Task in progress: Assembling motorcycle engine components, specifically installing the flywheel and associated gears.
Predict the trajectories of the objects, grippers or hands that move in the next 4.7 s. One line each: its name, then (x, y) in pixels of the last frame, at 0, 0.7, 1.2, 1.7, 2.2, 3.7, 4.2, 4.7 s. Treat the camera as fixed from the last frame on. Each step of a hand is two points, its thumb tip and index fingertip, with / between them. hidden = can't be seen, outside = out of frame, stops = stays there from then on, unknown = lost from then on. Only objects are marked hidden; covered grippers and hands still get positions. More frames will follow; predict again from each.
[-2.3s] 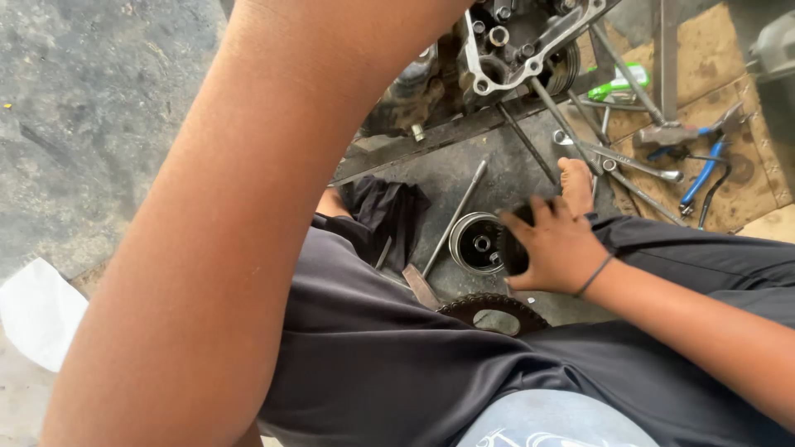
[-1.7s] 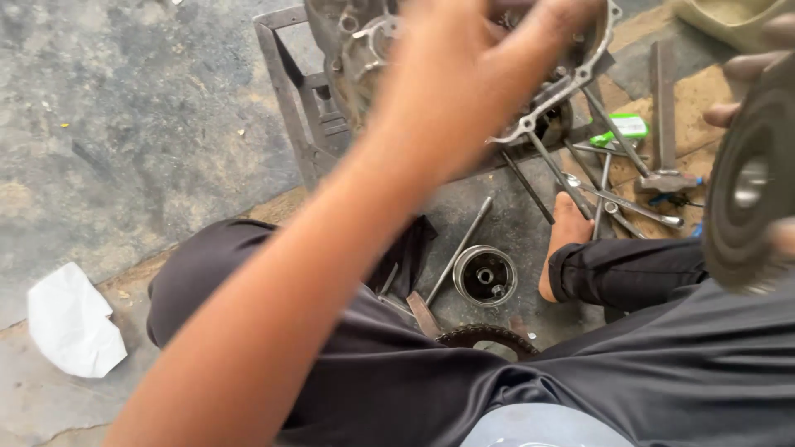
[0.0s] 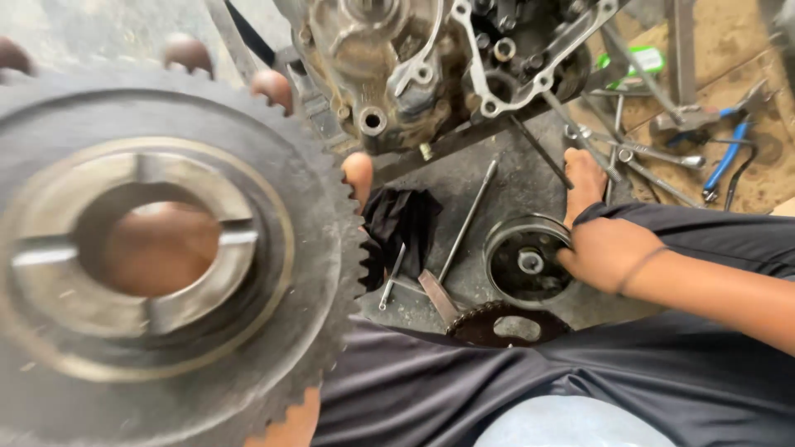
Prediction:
large toothed steel gear: (155, 255) (337, 31) (346, 75) (322, 84) (328, 85) (327, 72) (339, 49) (338, 34)
cup-shaped metal flywheel rotor: (529, 258) outside outside outside outside outside outside hidden
steel flanged hex nut: hidden outside (526, 26) (526, 11) (510, 6) outside hidden hidden
left hand: outside/(136, 316) (141, 5)/outside (162, 45)/outside (133, 217)/(284, 104) (152, 41)/outside (151, 28)/outside outside outside
right hand: (562, 253)/(588, 253) outside outside outside outside outside (486, 47)/outside unknown

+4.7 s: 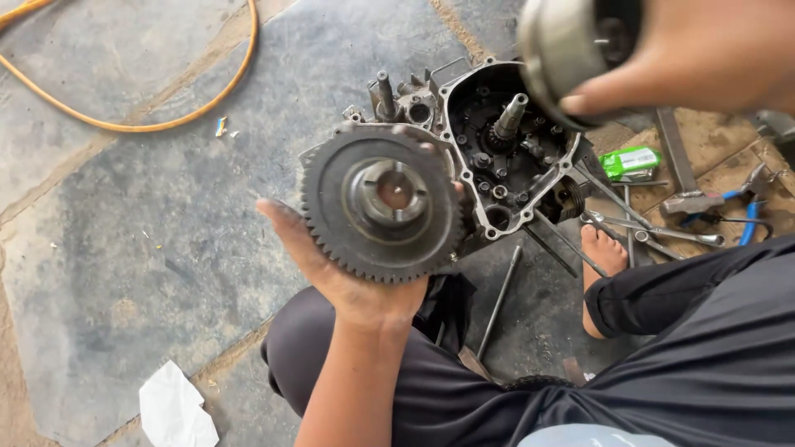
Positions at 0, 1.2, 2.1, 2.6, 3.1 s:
large toothed steel gear: (383, 202) (462, 90) (446, 111) (464, 121) (475, 117)
cup-shaped metal flywheel rotor: hidden (678, 127) (638, 138) (629, 144) (603, 156)
left hand: (268, 205)/(367, 138) (423, 61)/(439, 76) (409, 75)/(411, 82) (434, 98)/(410, 89) (482, 131)/(447, 102)

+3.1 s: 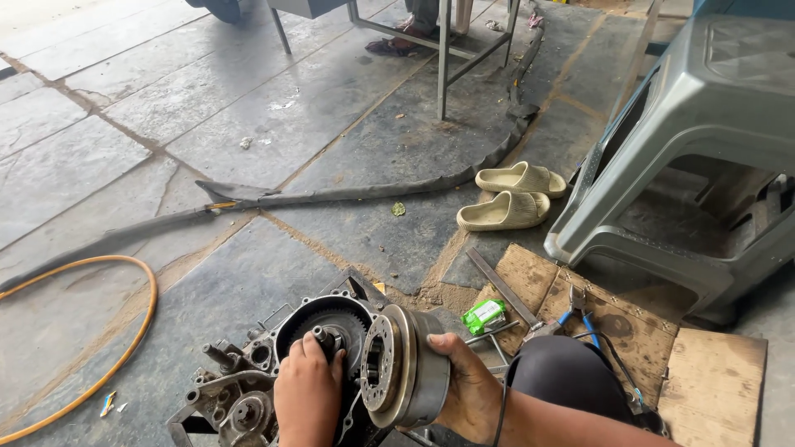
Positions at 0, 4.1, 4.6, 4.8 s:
left hand: (341, 352)/(307, 337) (313, 352)/(304, 331) (325, 347)/(319, 325) (325, 345)/(314, 329)

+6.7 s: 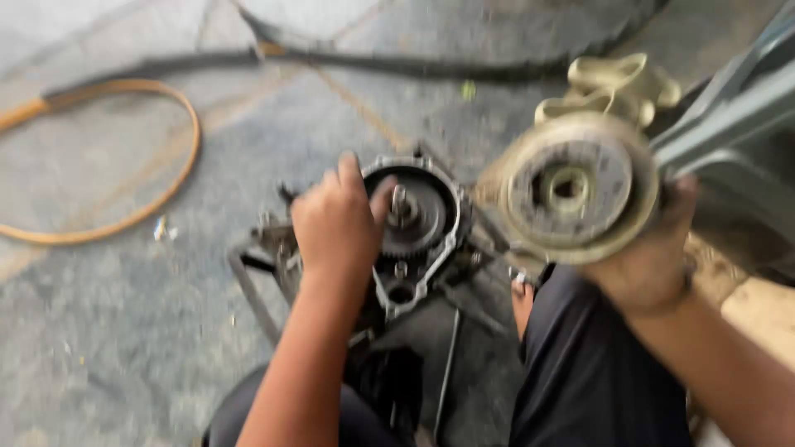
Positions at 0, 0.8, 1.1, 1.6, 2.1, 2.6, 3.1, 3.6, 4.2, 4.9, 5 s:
cup-shaped metal flywheel rotor: (578, 189) (410, 174) (388, 195) (404, 191) (400, 200) (408, 194) (395, 210) (391, 223) (395, 213) (390, 210) (390, 208)
steel flanged hex nut: hidden hidden (395, 177) (395, 177) (395, 177) (395, 177) (382, 188) hidden hidden (392, 196) (392, 194)
left hand: (395, 182)/(350, 156) (343, 170)/(303, 151) (309, 166)/(271, 151) (370, 180)/(354, 168) (390, 208)/(367, 235) (375, 196)/(362, 212) (356, 199)/(333, 217) (342, 219)/(328, 217) (359, 227)/(341, 213) (377, 222)/(356, 213) (379, 221)/(359, 209)
right hand: (691, 176)/(595, 148) (419, 200)/(417, 112) (483, 154)/(483, 125) (455, 181)/(469, 163) (464, 167)/(476, 158) (445, 168)/(473, 181) (419, 183)/(409, 158) (400, 187)/(396, 182) (414, 217)/(405, 197) (406, 217)/(386, 198) (405, 218)/(384, 198)

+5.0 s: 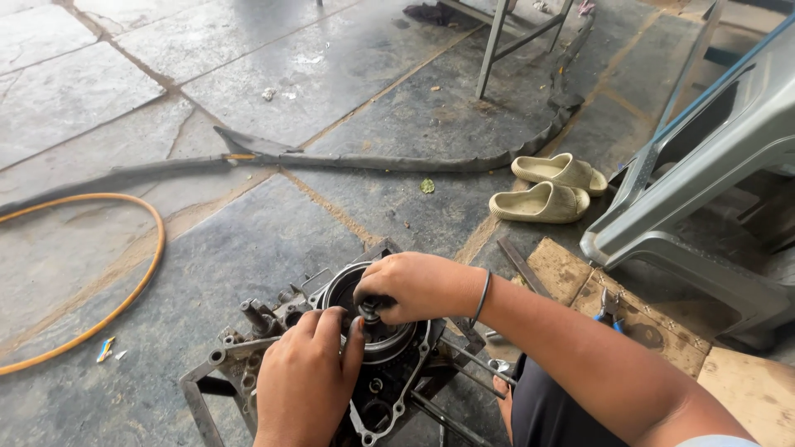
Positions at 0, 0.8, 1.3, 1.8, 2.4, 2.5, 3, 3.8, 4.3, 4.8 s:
left hand: (358, 325)/(338, 314) (355, 316)/(338, 308) (307, 298)/(288, 300) (352, 308)/(321, 284) (329, 319)/(297, 292) (330, 320)/(297, 293) (335, 323)/(306, 298) (321, 307)/(303, 316) (339, 300)/(311, 299) (357, 326)/(331, 344)
right hand: (383, 318)/(362, 300) (370, 318)/(353, 305) (401, 237)/(402, 233) (402, 283)/(422, 283) (388, 277)/(405, 282) (387, 277)/(405, 283) (386, 279)/(398, 280) (386, 296)/(410, 313) (390, 276)/(428, 281) (372, 246)/(410, 249)

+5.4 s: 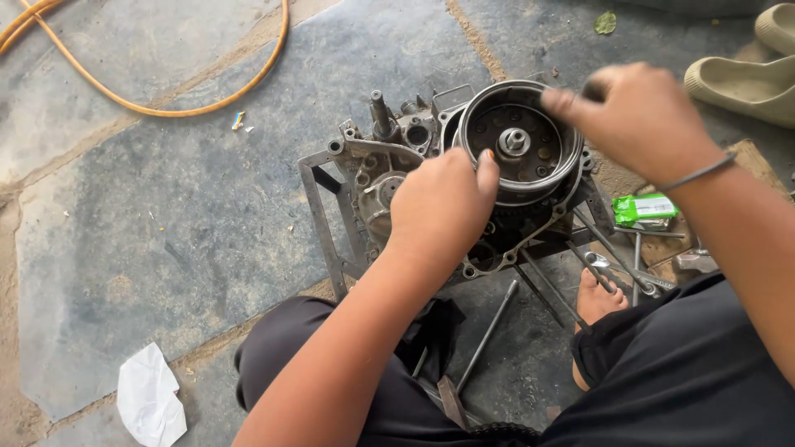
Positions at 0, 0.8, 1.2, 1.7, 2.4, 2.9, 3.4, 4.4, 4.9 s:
cup-shaped metal flywheel rotor: (517, 142) (516, 143) (522, 144) (524, 152) (514, 146) (520, 142) (526, 137) (536, 122) (532, 123)
left hand: (486, 148)/(458, 169) (451, 127)/(421, 148) (477, 134)/(446, 132) (480, 118)/(453, 113) (479, 103)/(457, 112) (488, 102)/(467, 116) (485, 135)/(458, 164) (477, 119)/(468, 73) (484, 80)/(496, 66)
right hand: (557, 94)/(593, 102) (536, 207)/(574, 242) (563, 149)/(608, 181) (570, 105)/(610, 102) (559, 127)/(591, 123) (570, 129)/(590, 148) (568, 125)/(598, 148) (577, 111)/(597, 120) (568, 149)/(587, 172)

